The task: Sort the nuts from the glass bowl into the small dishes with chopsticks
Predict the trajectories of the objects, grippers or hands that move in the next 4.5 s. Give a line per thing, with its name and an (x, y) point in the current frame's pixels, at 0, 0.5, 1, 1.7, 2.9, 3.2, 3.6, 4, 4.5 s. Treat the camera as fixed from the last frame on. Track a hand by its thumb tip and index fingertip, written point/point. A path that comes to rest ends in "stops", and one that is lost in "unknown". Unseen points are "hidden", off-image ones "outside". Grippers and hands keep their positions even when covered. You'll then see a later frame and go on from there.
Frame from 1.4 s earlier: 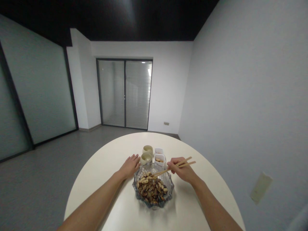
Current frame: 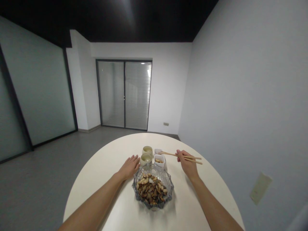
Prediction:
pair of wooden chopsticks: (180, 156) (178, 162) (169, 168) (178, 161) (179, 165) (179, 167) (179, 166) (183, 161) (184, 156)
right hand: (177, 150)/(176, 158) (176, 153)/(172, 163) (165, 160)/(164, 170) (177, 152)/(173, 161) (177, 153)/(176, 165) (176, 155)/(177, 168) (174, 156)/(176, 168) (182, 151)/(179, 161) (185, 149)/(179, 155)

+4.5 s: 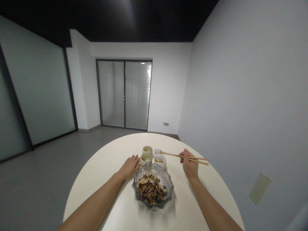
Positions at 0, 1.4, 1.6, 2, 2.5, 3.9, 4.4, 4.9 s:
pair of wooden chopsticks: (184, 157) (178, 165) (179, 165) (178, 166) (178, 166) (180, 155) (171, 166) (166, 169)
right hand: (185, 149)/(179, 156) (177, 153)/(175, 165) (178, 153)/(176, 166) (175, 154)/(174, 168) (174, 155)/(174, 168) (181, 149)/(176, 155) (170, 156)/(167, 168) (167, 158)/(165, 169)

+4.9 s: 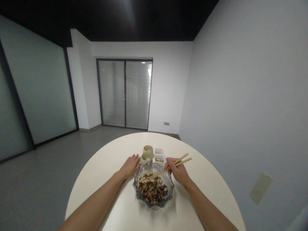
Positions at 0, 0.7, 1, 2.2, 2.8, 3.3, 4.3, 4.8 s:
pair of wooden chopsticks: (166, 169) (179, 159) (182, 157) (172, 165) (164, 171) (173, 163) (179, 160) (178, 165)
pale peanut in shell: (144, 181) (155, 161) (160, 158) hidden hidden hidden hidden hidden
right hand: (167, 158)/(164, 169) (180, 150)/(175, 159) (182, 150)/(177, 157) (170, 157)/(167, 167) (164, 163)/(162, 174) (174, 154)/(170, 164) (177, 151)/(174, 161) (181, 154)/(172, 166)

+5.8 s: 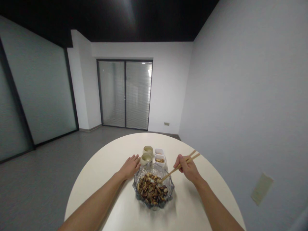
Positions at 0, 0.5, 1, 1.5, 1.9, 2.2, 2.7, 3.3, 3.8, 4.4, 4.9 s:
pair of wooden chopsticks: (179, 167) (184, 160) (182, 157) (184, 161) (176, 166) (176, 167) stops
right hand: (179, 155)/(174, 168) (187, 151)/(177, 159) (184, 151)/(175, 155) (188, 151)/(177, 160) (177, 156)/(171, 168) (176, 156)/(171, 168) (173, 158)/(168, 169) (177, 156)/(170, 167) (173, 157)/(168, 168) stops

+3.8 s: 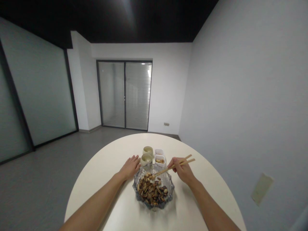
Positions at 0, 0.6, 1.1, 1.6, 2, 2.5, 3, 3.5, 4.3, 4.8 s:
pair of wooden chopsticks: (173, 167) (173, 168) (173, 167) (172, 167) (176, 164) (181, 160) (184, 164) (182, 168) (182, 167) (183, 157)
small round pale nut: hidden hidden hidden hidden (165, 191) (165, 191) (165, 191) (165, 191) (162, 184) (159, 153)
right hand: (173, 157)/(168, 168) (172, 157)/(168, 168) (173, 157)/(168, 168) (171, 157)/(167, 168) (177, 154)/(170, 164) (180, 151)/(175, 159) (187, 152)/(179, 164) (181, 154)/(179, 171) (182, 152)/(179, 167) (187, 150)/(177, 156)

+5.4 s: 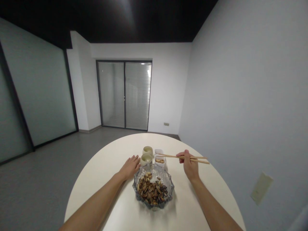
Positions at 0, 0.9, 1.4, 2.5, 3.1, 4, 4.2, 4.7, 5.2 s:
pair of wooden chopsticks: (183, 157) (169, 168) (179, 158) (180, 164) (178, 166) (181, 162) (184, 158) (179, 156) (174, 165)
pale peanut in shell: (148, 174) (149, 173) (154, 160) hidden hidden hidden hidden hidden hidden
right hand: (185, 150)/(176, 156) (168, 159)/(163, 168) (180, 151)/(173, 158) (182, 152)/(177, 165) (177, 154)/(174, 167) (182, 150)/(176, 162) (185, 150)/(177, 156) (180, 149)/(174, 154) (174, 155)/(169, 166)

